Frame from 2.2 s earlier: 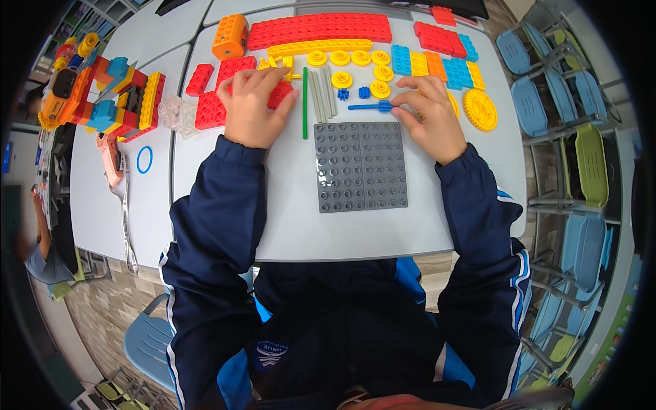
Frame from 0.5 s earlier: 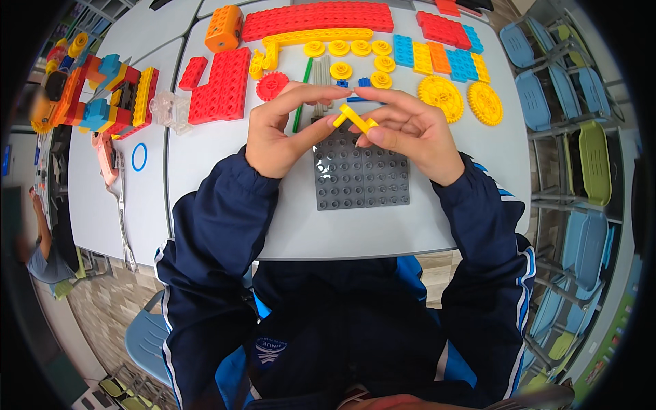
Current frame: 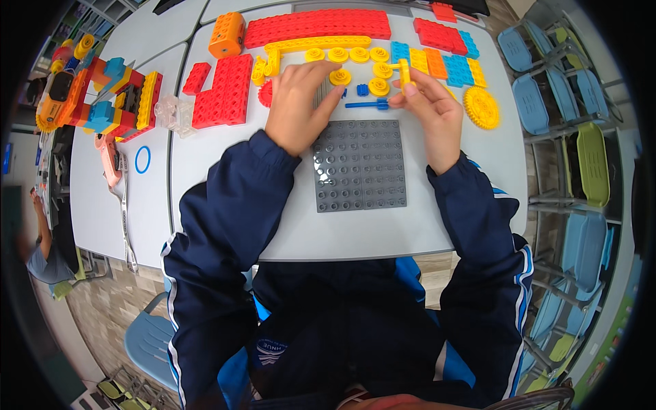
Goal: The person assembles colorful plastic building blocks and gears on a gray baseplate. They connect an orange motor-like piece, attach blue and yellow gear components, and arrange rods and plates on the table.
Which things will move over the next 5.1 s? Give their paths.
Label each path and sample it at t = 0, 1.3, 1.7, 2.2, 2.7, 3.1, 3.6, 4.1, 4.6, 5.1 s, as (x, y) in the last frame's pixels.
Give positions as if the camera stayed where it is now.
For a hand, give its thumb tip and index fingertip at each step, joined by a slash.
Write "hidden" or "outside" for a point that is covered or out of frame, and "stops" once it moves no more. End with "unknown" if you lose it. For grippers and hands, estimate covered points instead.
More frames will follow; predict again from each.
yellow crank arm: (404, 72) (358, 115) (356, 123) (357, 127) (375, 111) (370, 112) (358, 133) (354, 136) (354, 147) (351, 143)
small yellow pulley wheel: (340, 77) (339, 115) (339, 119) (342, 123) (351, 118) (348, 120) (337, 132) (336, 131) (338, 136) (337, 130)
left hand: (338, 92)/(339, 69) (327, 121)/(338, 99) (333, 130)/(335, 103) (336, 132)/(331, 110) (342, 138)/(335, 114) (341, 134)/(338, 104) (329, 128)/(343, 116) (333, 133)/(345, 117) (329, 132)/(347, 120) (341, 135)/(353, 114)
right hand: (407, 86)/(404, 68) (368, 136)/(362, 111) (364, 146)/(356, 117) (367, 149)/(355, 111) (380, 120)/(366, 102) (376, 125)/(367, 102) (360, 158)/(356, 120) (360, 165)/(353, 128) (352, 178)/(357, 141) (353, 173)/(361, 144)

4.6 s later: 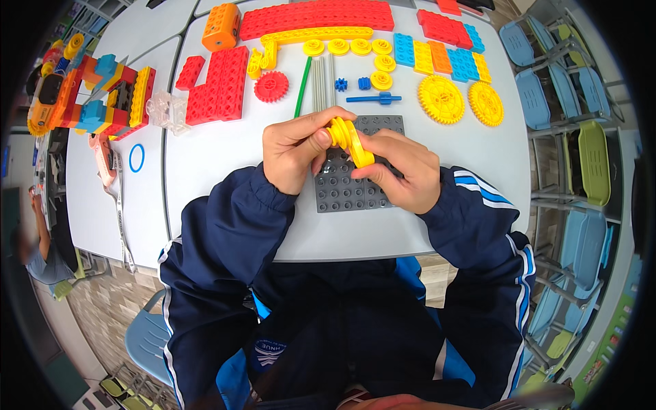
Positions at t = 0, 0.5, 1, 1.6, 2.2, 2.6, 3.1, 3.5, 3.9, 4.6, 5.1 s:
yellow crank arm: (356, 145) (353, 141) (358, 143) (309, 119) (306, 130) (317, 115) (324, 116) (346, 118) (336, 113) (339, 116) (333, 111)
small yellow pulley wheel: (339, 133) (337, 127) (338, 137) (311, 106) (312, 113) (306, 101) (311, 102) (327, 110) (320, 101) (321, 105) (317, 99)
blue axle with gear collar: (375, 98) (375, 98) (375, 98) (375, 98) (374, 99) (378, 107) (370, 121) (376, 107) (389, 112) (388, 117) (380, 117)
left hand: (330, 129)/(349, 116) (343, 133)/(355, 110) (346, 144)/(349, 114) (289, 84)/(332, 101) (291, 89)/(338, 109) (286, 84)/(325, 84) (295, 89)/(327, 85) (310, 100)/(330, 90) (312, 101)/(330, 84) (344, 134)/(335, 85) (336, 126)/(330, 81)
right hand: (354, 176)/(359, 139) (355, 171)/(364, 142) (360, 169)/(369, 140) (394, 101)/(394, 88) (392, 104)/(393, 92) (405, 107)/(405, 95) (398, 117)/(397, 111) (408, 115)/(401, 104) (414, 100)/(409, 90) (411, 109)/(411, 97) (414, 113)/(406, 105)

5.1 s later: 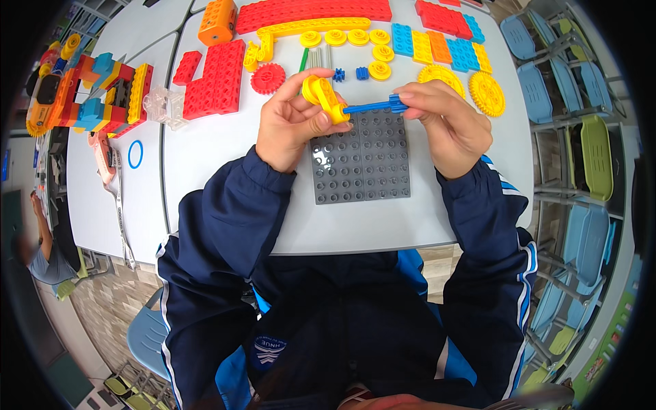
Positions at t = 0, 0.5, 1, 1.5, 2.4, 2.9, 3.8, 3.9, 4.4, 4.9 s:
yellow crank arm: (330, 101) (323, 93) (336, 108) (344, 110) (330, 93) (315, 83) (347, 134) (347, 135) (352, 141) (344, 143)
small yellow pulley wheel: (314, 89) (305, 84) (319, 95) (330, 103) (318, 83) (303, 73) (359, 124) (360, 125) (365, 132) (364, 134)
blue axle with gear collar: (377, 106) (395, 102) (381, 113) (360, 124) (369, 107) (372, 86) stops
left hand: (333, 116)/(327, 72) (331, 114)/(321, 67) (341, 123)/(334, 74) (350, 133)/(343, 77) (339, 112)/(320, 62) (322, 101)/(303, 48) (339, 122)/(359, 95) (344, 129)/(363, 95) (349, 141)/(358, 94) (329, 109)/(364, 101)
right hand: (413, 102)/(404, 94) (430, 102)/(422, 94) (424, 117)/(408, 102) (378, 129)/(375, 114) (392, 109)/(398, 100) (394, 94)/(398, 85) (362, 148)/(356, 107) (364, 145)/(359, 108) (371, 148)/(364, 115) (367, 148)/(361, 117)

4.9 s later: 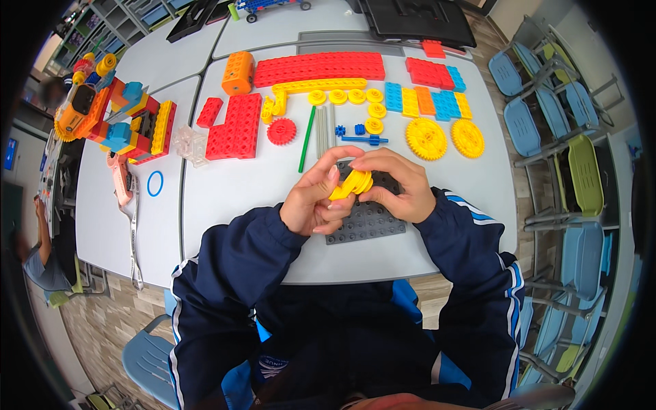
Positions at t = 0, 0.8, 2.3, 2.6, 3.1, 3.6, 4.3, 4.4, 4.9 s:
yellow crank arm: (344, 189) (350, 185) (337, 162) (336, 166) stops
small yellow pulley wheel: (361, 181) (372, 180) (378, 151) (370, 156) stops
gray studded baseplate: (381, 217) (383, 212) (378, 202) stops
left hand: (333, 161)/(360, 154) (353, 197)/(362, 165) (339, 170)/(346, 152) (339, 172)/(345, 154) (334, 170)/(343, 152) stops
right hand: (363, 193)/(359, 167) (371, 188)/(366, 172) (378, 155)/(377, 139) (370, 160)/(370, 146) (373, 157)/(372, 141) stops

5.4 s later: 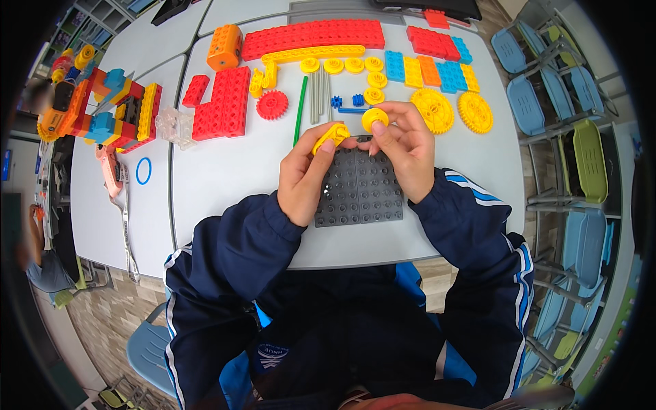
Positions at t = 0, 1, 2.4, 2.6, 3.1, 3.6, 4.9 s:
yellow crank arm: (328, 136) (337, 155) (342, 153) (338, 148) (335, 147) stops
small yellow pulley wheel: (375, 121) (365, 141) (364, 158) (362, 160) (356, 164) (355, 157) (356, 152)
left hand: (331, 143)/(343, 125) (341, 164)/(338, 139) (340, 168)/(342, 145) (354, 176)/(343, 138) (356, 179)/(341, 141) (352, 172)/(340, 141) (351, 166)/(341, 138)
right hand: (375, 126)/(375, 109) (365, 161)/(360, 123) (365, 174)/(359, 143) (363, 174)/(360, 146) (355, 181)/(354, 138) (358, 169)/(355, 140) (365, 163)/(351, 140)

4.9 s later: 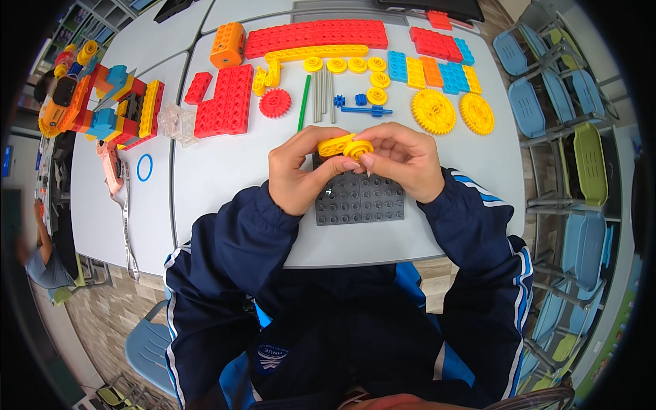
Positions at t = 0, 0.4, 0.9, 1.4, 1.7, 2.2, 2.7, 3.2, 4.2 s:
yellow crank arm: (335, 146) (336, 146) (339, 145) (338, 150) (339, 151) (342, 153) (345, 155) (348, 154) (275, 68)
small yellow pulley wheel: (359, 151) (360, 152) (365, 153) (363, 156) (364, 160) (366, 161) (368, 158) (372, 160) (374, 111)
left hand: (353, 165)/(344, 137) (354, 167)/(344, 138) (347, 154)/(346, 136) (341, 153)/(345, 141) (341, 154)/(345, 144) (344, 158)/(347, 145) (349, 162)/(347, 148) (345, 154)/(343, 139) (293, 90)/(293, 73)
right hand: (367, 162)/(354, 139) (367, 162)/(356, 140) (370, 162)/(360, 139) (367, 164)/(363, 144) (365, 166)/(362, 147) (367, 167)/(366, 148) (354, 174)/(367, 154) (361, 176)/(372, 152) (384, 121)/(378, 106)

